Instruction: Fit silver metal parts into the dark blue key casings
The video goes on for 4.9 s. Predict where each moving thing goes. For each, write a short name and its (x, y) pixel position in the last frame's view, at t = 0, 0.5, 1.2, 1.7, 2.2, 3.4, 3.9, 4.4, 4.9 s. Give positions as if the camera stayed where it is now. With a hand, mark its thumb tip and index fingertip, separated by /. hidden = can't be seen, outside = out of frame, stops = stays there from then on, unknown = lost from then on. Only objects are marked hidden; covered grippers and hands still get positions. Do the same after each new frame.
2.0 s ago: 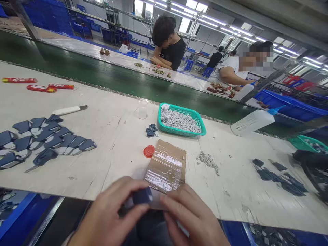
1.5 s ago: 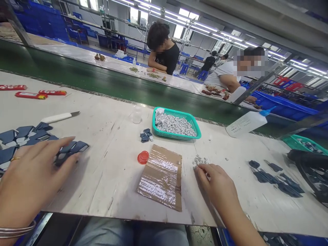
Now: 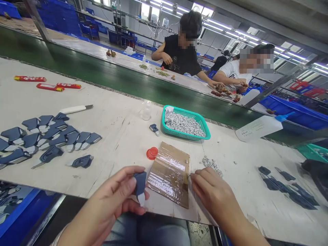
dark blue key casing: (140, 186) (142, 203) (157, 207) (151, 210) (146, 204) hidden (98, 153) stops
dark blue key casing: (154, 128) (154, 128) (154, 128) (154, 128) (154, 128) (139, 141) (154, 190) (161, 206) (162, 209)
left hand: (138, 176)/(144, 170) (154, 215)/(150, 195) (159, 221)/(160, 196) (155, 222)/(159, 201) (145, 208)/(151, 194) (143, 144)/(144, 135) (160, 202)/(160, 185) (166, 222)/(165, 199) (165, 225)/(166, 201)
right hand: (195, 178)/(193, 184) (177, 184)/(177, 196) (178, 211)/(170, 218) (172, 214)/(163, 218) (165, 215)/(152, 207) (204, 163)/(202, 169) (205, 174)/(200, 173) (206, 182)/(200, 179) (206, 180)/(204, 183)

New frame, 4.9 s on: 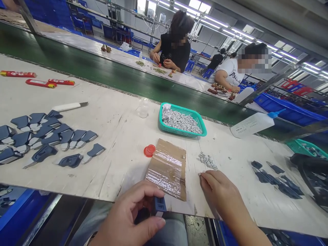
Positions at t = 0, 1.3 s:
dark blue key casing: (160, 204) (153, 194)
left hand: (163, 219)/(165, 196) (154, 204)/(155, 179)
right hand: (203, 176)/(201, 178) (179, 180)/(178, 186)

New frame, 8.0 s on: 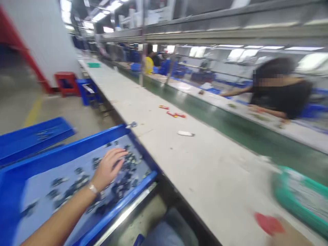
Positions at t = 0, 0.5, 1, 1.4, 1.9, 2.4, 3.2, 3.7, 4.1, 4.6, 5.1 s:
small clear glue bottle: hidden (267, 162) (324, 195) outside hidden outside outside outside outside outside outside
small red plastic cap: (269, 223) (269, 223) (269, 223) (269, 223) (269, 223) outside (216, 155) stops
taped cardboard piece: (292, 236) (292, 236) (292, 236) (292, 236) outside outside stops
left hand: (128, 161)/(131, 155) (263, 164)/(259, 157) outside/(324, 186) outside outside outside (242, 168)/(236, 158) outside outside outside outside

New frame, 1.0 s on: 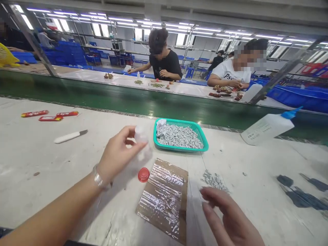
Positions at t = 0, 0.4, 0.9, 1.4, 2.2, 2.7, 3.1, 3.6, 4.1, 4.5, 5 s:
small clear glue bottle: (141, 140) (185, 213) (217, 222) (212, 217) (211, 222) (204, 219) (201, 218) (201, 219) (207, 213) (153, 162) (136, 147)
small red plastic cap: (143, 174) (143, 174) (143, 174) (159, 177) (101, 147) stops
left hand: (146, 140)/(143, 133) (175, 226)/(176, 197) (156, 219)/(168, 215) (158, 192)/(171, 185) (109, 149)/(108, 141) (161, 210)/(168, 197) (162, 210)/(166, 196) (162, 211)/(165, 197) (161, 212)/(165, 197) (163, 214)/(165, 197) (164, 219)/(165, 195)

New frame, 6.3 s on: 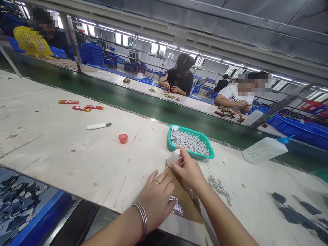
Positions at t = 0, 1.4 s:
small clear glue bottle: (174, 159) (158, 145)
right hand: (174, 163)/(175, 149) (156, 151)/(160, 135)

